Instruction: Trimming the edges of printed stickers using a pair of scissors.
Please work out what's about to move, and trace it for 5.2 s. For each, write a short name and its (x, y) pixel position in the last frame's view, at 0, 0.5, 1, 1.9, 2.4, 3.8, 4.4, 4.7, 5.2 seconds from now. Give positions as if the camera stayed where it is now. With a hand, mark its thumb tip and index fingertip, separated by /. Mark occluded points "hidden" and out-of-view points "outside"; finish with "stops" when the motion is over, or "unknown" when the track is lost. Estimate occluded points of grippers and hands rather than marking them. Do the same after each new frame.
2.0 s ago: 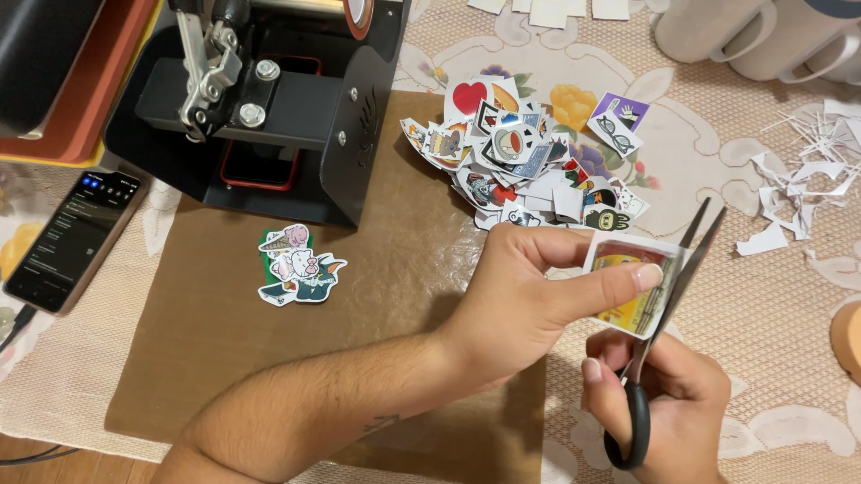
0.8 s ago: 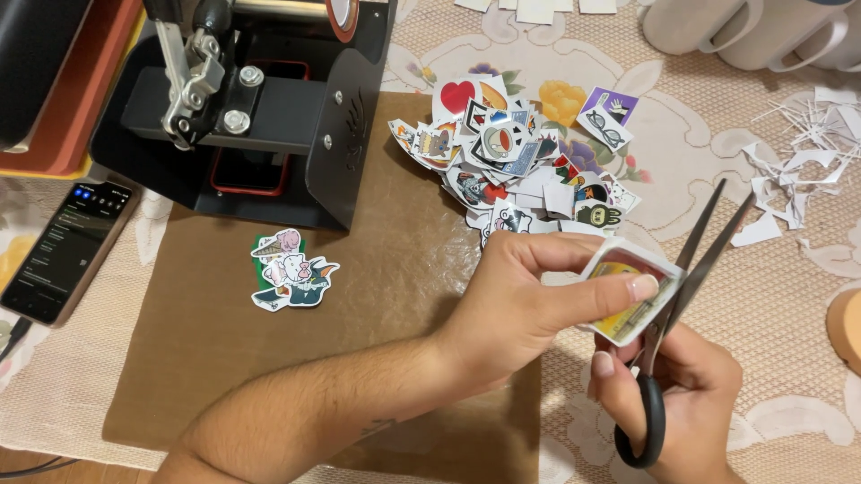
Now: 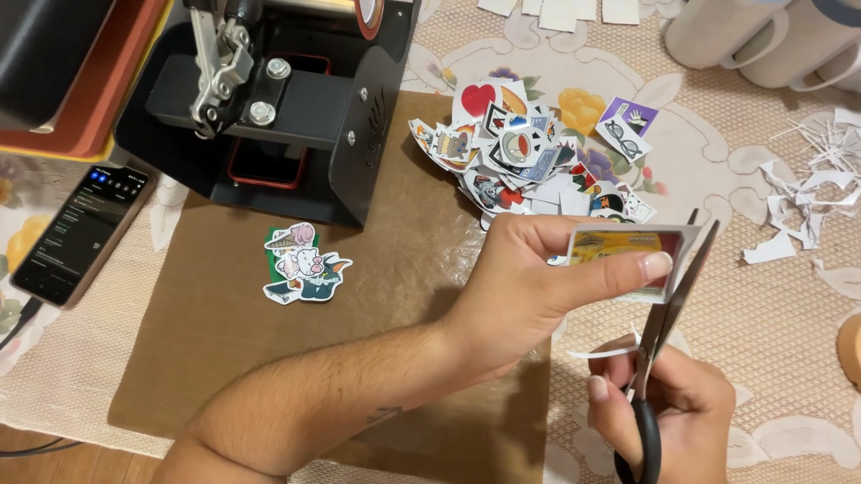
black-handled scissors: (650, 346) (648, 345) (647, 347) (652, 344) (663, 346) (667, 344) (668, 344) (668, 344) (658, 348)
yellow and red rectangular sticker: (626, 263) (624, 261) (626, 267) (633, 283) (638, 303) (633, 284) (642, 267) (645, 271) (653, 260)
left hand: (661, 270)/(666, 245) (657, 262)/(667, 241) (658, 264)/(671, 240) (661, 278)/(664, 261) (667, 296)/(670, 288) (666, 287)/(668, 285) (670, 293)/(672, 291) (665, 296)/(671, 284) (660, 276)/(671, 259)
right hand: (589, 377)/(622, 403) (587, 376)/(614, 397) (586, 376)/(609, 393) (592, 367)/(615, 388) (603, 365)/(623, 382) (608, 367)/(633, 388) (606, 365)/(625, 384) (610, 369)/(634, 388) (600, 372)/(627, 392)

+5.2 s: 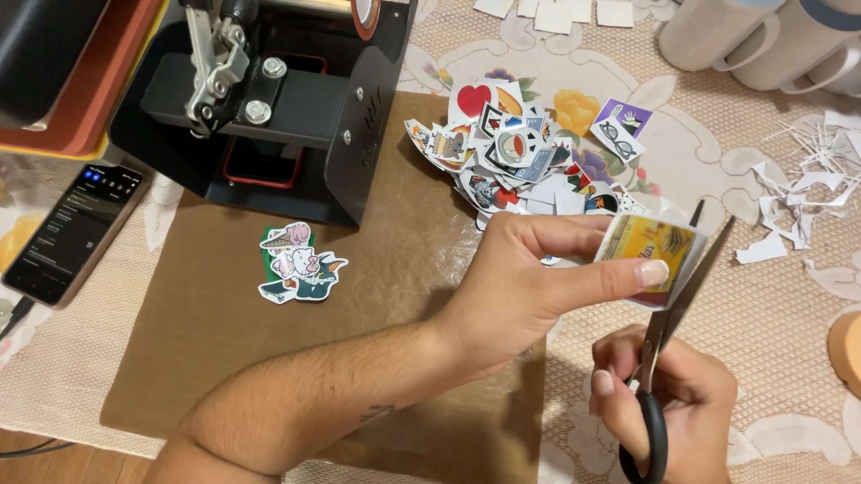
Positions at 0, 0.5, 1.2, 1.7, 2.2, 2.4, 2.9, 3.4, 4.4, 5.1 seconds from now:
black-handled scissors: (652, 347) (648, 344) (645, 341) (646, 346) (653, 343) (657, 343) (667, 341) (664, 341) (729, 303) (616, 309)
yellow and red rectangular sticker: (647, 259) (642, 256) (641, 256) (636, 284) (638, 297) (641, 302) (644, 309) (642, 297) (625, 278) (300, 282)
left hand: (654, 275)/(665, 259) (652, 273)/(658, 264) (651, 270)/(659, 260) (662, 278)/(660, 291) (663, 291)/(652, 312) (663, 297)/(665, 302) (665, 303)/(664, 310) (668, 296)/(655, 317) (659, 282)/(651, 270) (291, 292)/(299, 274)
right hand: (596, 372)/(623, 391) (593, 371)/(615, 389) (588, 369)/(612, 389) (589, 365)/(609, 383) (598, 363)/(613, 377) (601, 363)/(610, 369) (607, 362)/(610, 350) (607, 362)/(624, 382) (652, 313)/(679, 320) (588, 345)/(603, 330)

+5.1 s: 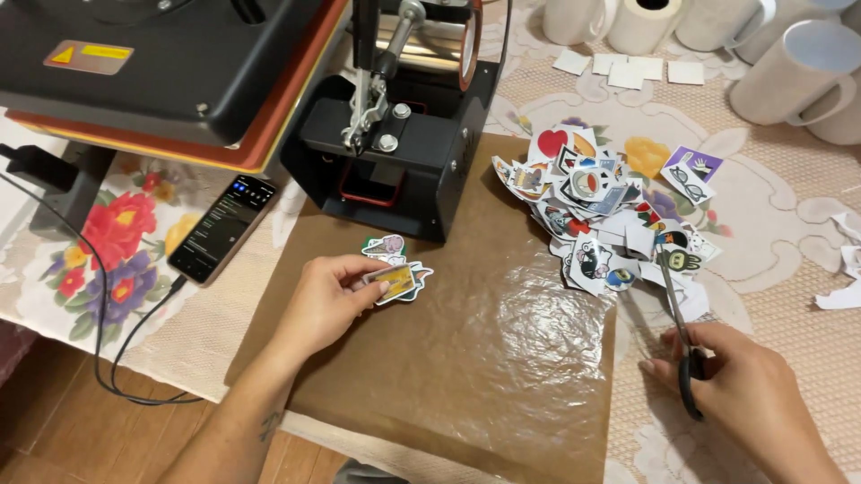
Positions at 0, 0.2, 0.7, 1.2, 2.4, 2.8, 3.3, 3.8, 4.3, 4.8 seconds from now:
black-handled scissors: (682, 336) (680, 334) (669, 341) outside (768, 302) (770, 302) (803, 328) (807, 310) outside (766, 321)
yellow and red rectangular sticker: (391, 281) (399, 282) (416, 276) (408, 274) stops
brown cartoon character sticker: hidden hidden hidden hidden (702, 263) (706, 280) (695, 293) (707, 290) (776, 261) (806, 247)
left hand: (387, 287)/(394, 273) (389, 285)/(391, 262) (411, 272)/(416, 266) (475, 302)/(480, 300) (685, 265)/(680, 264) (697, 290)/(690, 278) (700, 296)/(697, 278) (728, 293)/(723, 302) (768, 271)/(751, 270) (787, 263)/(762, 276)
right hand: (652, 368)/(668, 356) (654, 363)/(666, 355) (666, 367)/(659, 362) outside (717, 297)/(737, 289) (709, 303)/(738, 304) (723, 318)/(770, 328) (724, 315)/(762, 306) (815, 250)/outside (686, 342)/(714, 353)

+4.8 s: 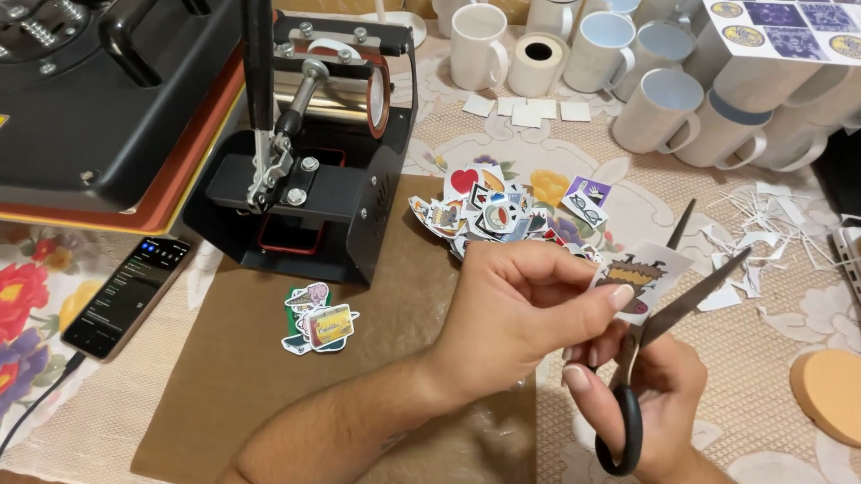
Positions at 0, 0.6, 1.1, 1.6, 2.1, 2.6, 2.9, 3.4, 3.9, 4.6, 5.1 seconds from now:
black-handled scissors: (635, 342) (635, 340) (636, 343) (649, 344) (647, 344) (637, 341) (633, 336) (631, 340) (638, 339) (655, 337) (656, 333)
brown cartoon character sticker: (638, 281) (638, 278) (644, 278) (667, 278) (661, 277) (659, 274) (656, 273) (649, 279) (655, 281) (640, 283) (638, 279)
left hand: (625, 296)/(611, 309) (630, 289)/(606, 328) (633, 298)/(622, 322) (630, 298)/(636, 305) (626, 293)/(628, 306) (617, 285)/(620, 280) (612, 282)/(614, 268) (615, 291)/(618, 298) (617, 295)/(625, 297) (636, 318)/(616, 336) (632, 313)/(603, 345)
right hand: (573, 369)/(600, 376) (575, 370)/(603, 372) (582, 365)/(607, 374) (593, 369)/(620, 372) (590, 363)/(621, 373) (581, 369)/(607, 377) (576, 368)/(605, 376) (578, 371)/(605, 377) (584, 369)/(608, 376) (597, 359)/(621, 370) (599, 355)/(623, 371)

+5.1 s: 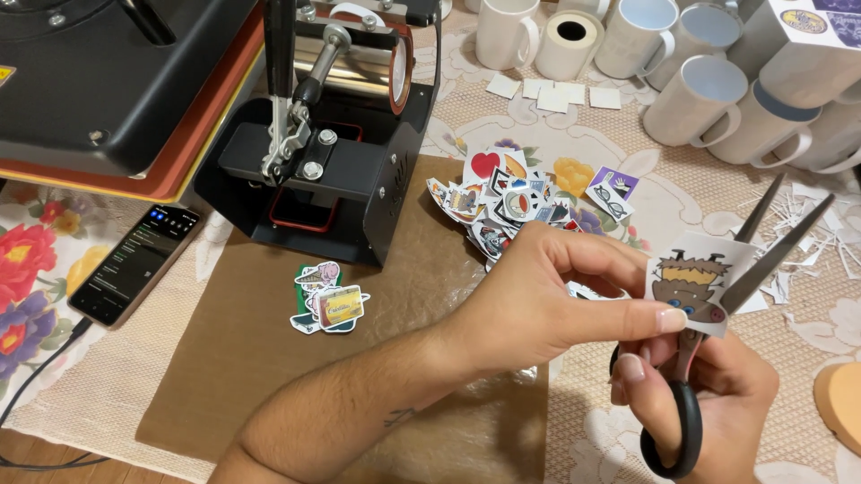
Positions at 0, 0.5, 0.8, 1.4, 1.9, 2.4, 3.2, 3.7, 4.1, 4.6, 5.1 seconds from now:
black-handled scissors: (690, 339) (684, 333) (655, 331) (667, 324) (666, 320) (660, 317) stops
brown cartoon character sticker: (694, 282) (686, 274) (652, 278) (652, 288) (651, 286) (640, 274) (615, 259) (627, 258) (628, 273) stops
left hand: (685, 320)/(647, 352) (663, 304)/(666, 280) (653, 271)/(646, 279) (659, 284)/(656, 284) (656, 276)/(650, 287) (648, 263)/(643, 265) (639, 252)/(635, 244) (646, 262)/(645, 239) (651, 279)/(649, 255) (646, 278)/(645, 243) (644, 283)/(650, 246)
right hand: (626, 358)/(649, 376) (619, 355)/(643, 370) (599, 352)/(618, 361) (605, 342)/(620, 341) (609, 343)/(621, 339) (605, 347)/(631, 365) (595, 356)/(618, 373) (596, 352)/(618, 367) (599, 356)/(625, 365) stops

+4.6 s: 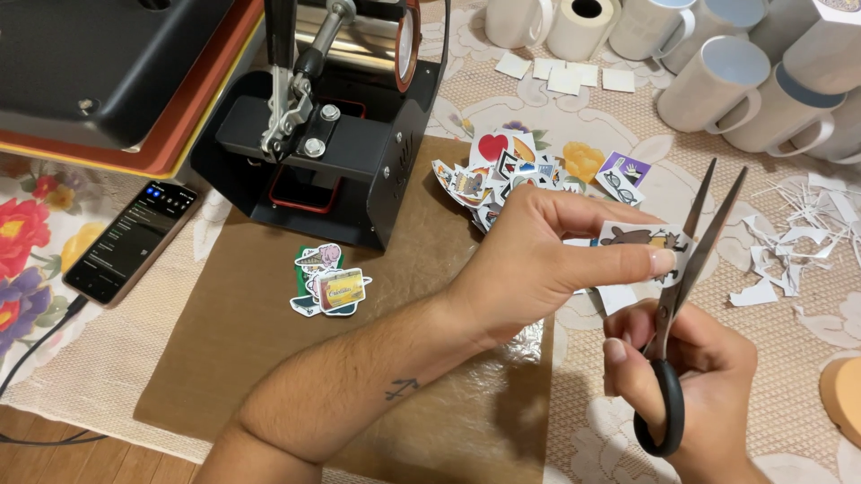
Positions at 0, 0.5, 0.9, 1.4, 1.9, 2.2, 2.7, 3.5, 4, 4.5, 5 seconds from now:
black-handled scissors: (667, 307) (669, 309) (696, 307) (694, 311) (691, 306) (686, 306) (681, 307) (670, 306) stops
brown cartoon character sticker: (644, 254) (643, 256) (671, 261) (673, 265) (662, 258) (656, 247) (652, 239) (646, 227) (646, 221) (657, 249) (654, 249)
left hand: (667, 263)/(666, 226) (664, 269)/(671, 230) (703, 286)/(678, 307) (695, 274)/(662, 318) (683, 267)/(677, 266) (679, 256)/(673, 246) (673, 248)/(668, 246) (662, 236)/(659, 230) (655, 228)/(655, 219) (657, 244)/(661, 227) (655, 242)/(651, 234)
right hand: (609, 341)/(635, 359) (611, 344)/(637, 359) (633, 334)/(654, 356) (628, 337)/(656, 351) (631, 341)/(657, 357) (626, 342)/(649, 360) (621, 339)/(648, 361) (613, 343)/(637, 361) (610, 343)/(632, 364) (615, 346)/(644, 358) (615, 341)/(645, 366)

